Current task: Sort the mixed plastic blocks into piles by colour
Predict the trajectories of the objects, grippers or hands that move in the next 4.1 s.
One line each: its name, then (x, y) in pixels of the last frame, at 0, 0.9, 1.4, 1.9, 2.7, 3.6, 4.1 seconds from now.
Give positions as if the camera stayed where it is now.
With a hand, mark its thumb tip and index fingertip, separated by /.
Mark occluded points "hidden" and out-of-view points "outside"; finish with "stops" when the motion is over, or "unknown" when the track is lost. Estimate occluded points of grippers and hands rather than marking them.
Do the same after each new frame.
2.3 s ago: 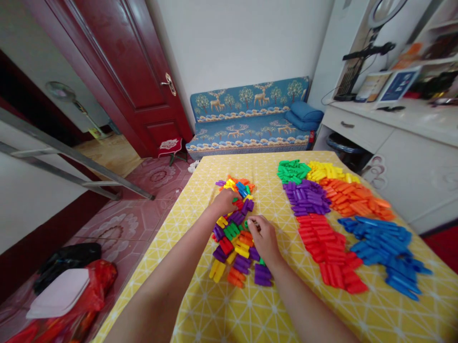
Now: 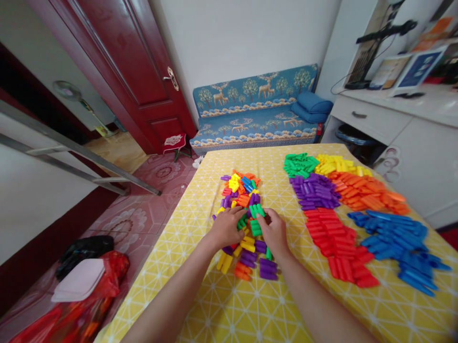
green plastic block: (256, 211) (263, 207) (264, 205) (268, 204) (247, 202) stops
left hand: (242, 230)/(248, 211) (249, 197)/(251, 196) (262, 187)/(255, 177) (250, 207)/(255, 197) (249, 215)/(258, 202) (246, 207)/(243, 191) (245, 206)/(244, 192)
right hand: (259, 214)/(259, 212) (262, 212)/(262, 212) (263, 210)/(264, 210) (268, 208)/(268, 208) (255, 216)/(256, 206) (257, 215)/(257, 211) (260, 214)/(259, 209)

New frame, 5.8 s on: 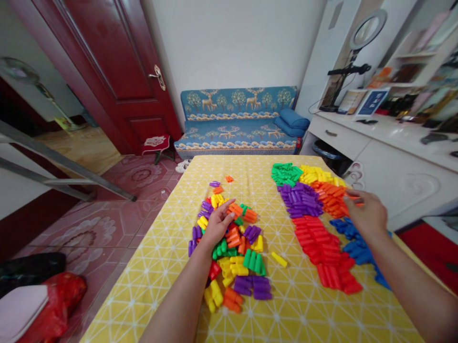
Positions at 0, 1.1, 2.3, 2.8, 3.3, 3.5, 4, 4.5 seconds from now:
left hand: (236, 213)/(234, 200) (237, 214)/(238, 206) (223, 201)/(236, 202) (230, 192)/(225, 176) (235, 190)/(235, 185) (236, 197)/(234, 200) (243, 243)/(253, 237) (218, 212)/(218, 204)
right hand: (342, 197)/(340, 194) (354, 189)/(357, 190) (249, 215)/(245, 216) (250, 215)/(245, 215) (249, 215)/(246, 215) (251, 213)/(247, 212) (250, 214)/(246, 208) (245, 222)/(242, 209)

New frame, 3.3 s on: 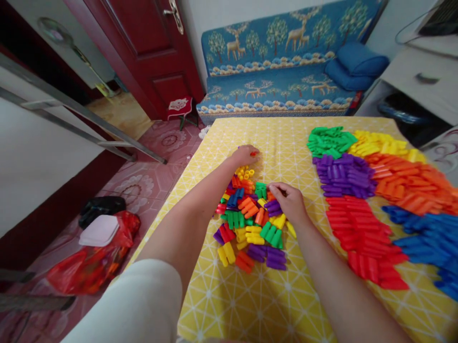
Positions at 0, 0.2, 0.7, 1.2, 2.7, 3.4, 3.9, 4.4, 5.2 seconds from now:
yellow plastic block: hidden hidden hidden hidden (261, 190) (286, 183) (291, 190) (379, 159) (384, 157)
left hand: (258, 158)/(259, 154) (258, 166)/(256, 170) (260, 216)/(274, 212) (236, 181)/(238, 172) (245, 191)/(248, 180) (245, 185)/(254, 174) (247, 182)/(254, 176) stops
right hand: (272, 188)/(268, 187) (274, 186)/(270, 184) (274, 187)/(270, 179) (266, 194)/(264, 180) (252, 189)/(256, 181) (283, 187)/(281, 174) (288, 193)/(286, 181) (368, 168)/(383, 161) (371, 164)/(386, 158)

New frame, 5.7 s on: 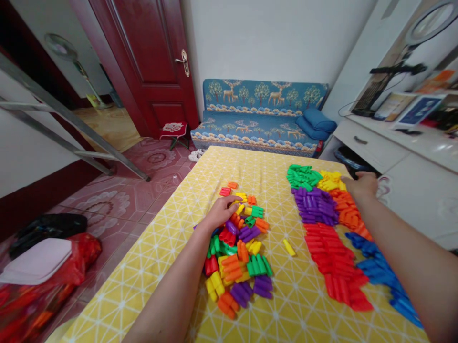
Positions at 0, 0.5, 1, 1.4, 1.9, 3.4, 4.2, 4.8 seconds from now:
green plastic block: (258, 212) (258, 212) (258, 212) (258, 212) (258, 212) (258, 212) (248, 211) (249, 211)
left hand: (239, 204)/(243, 200) (243, 212)/(240, 205) (243, 204)/(242, 205) (195, 155)/(208, 158) (176, 181)/(187, 181) (221, 190)/(224, 185) (230, 195)/(234, 189) (242, 212)/(244, 205)
right hand: (340, 177)/(353, 174) (244, 212)/(247, 199) (244, 210)/(244, 206) (246, 213)/(246, 208) (247, 212)/(246, 208) (316, 179)/(316, 175) (250, 214)/(249, 202) (250, 214)/(248, 203)

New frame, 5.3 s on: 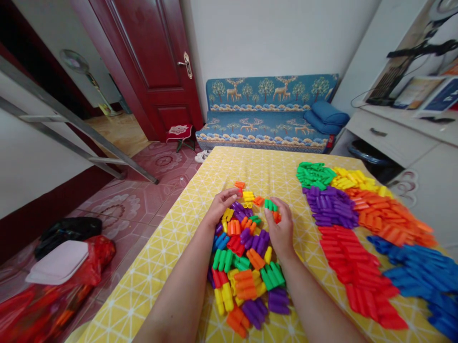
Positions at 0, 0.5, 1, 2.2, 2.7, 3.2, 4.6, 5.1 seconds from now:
purple plastic block: hidden hidden hidden (258, 213) (261, 206) (270, 206) (317, 194) (322, 196)
left hand: (238, 197)/(240, 191) (235, 194)/(236, 190) (236, 195)/(237, 191) (242, 205)/(246, 198) (244, 209)/(247, 201) (242, 208)/(244, 198) (244, 209)/(246, 201) (245, 210)/(246, 203)
right hand: (269, 210)/(271, 199) (275, 211)/(272, 203) (263, 247)/(252, 216) (251, 219)/(256, 209) (262, 210)/(267, 204) (276, 212)/(275, 206) (317, 197)/(323, 190) (315, 198)/(318, 190)

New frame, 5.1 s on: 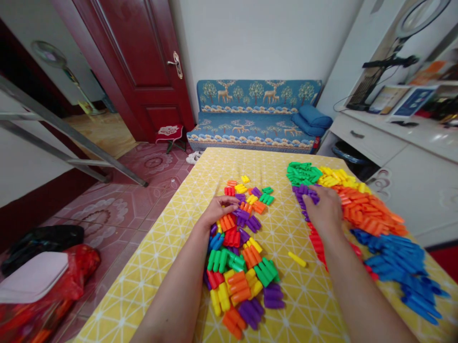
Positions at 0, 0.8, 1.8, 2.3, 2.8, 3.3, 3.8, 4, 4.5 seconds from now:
purple plastic block: hidden (247, 210) (247, 210) (284, 197) hidden hidden hidden hidden hidden
left hand: (239, 209)/(239, 203) (241, 215)/(243, 204) (240, 210)/(242, 207) (237, 206)/(238, 201) (237, 205)/(238, 200) (235, 201)/(238, 201) (235, 200)/(236, 200) (235, 200)/(236, 199) (231, 197)/(232, 194)
right hand: (304, 195)/(307, 188) (255, 212)/(254, 207) (251, 214)/(249, 208) (289, 198)/(291, 192) unknown

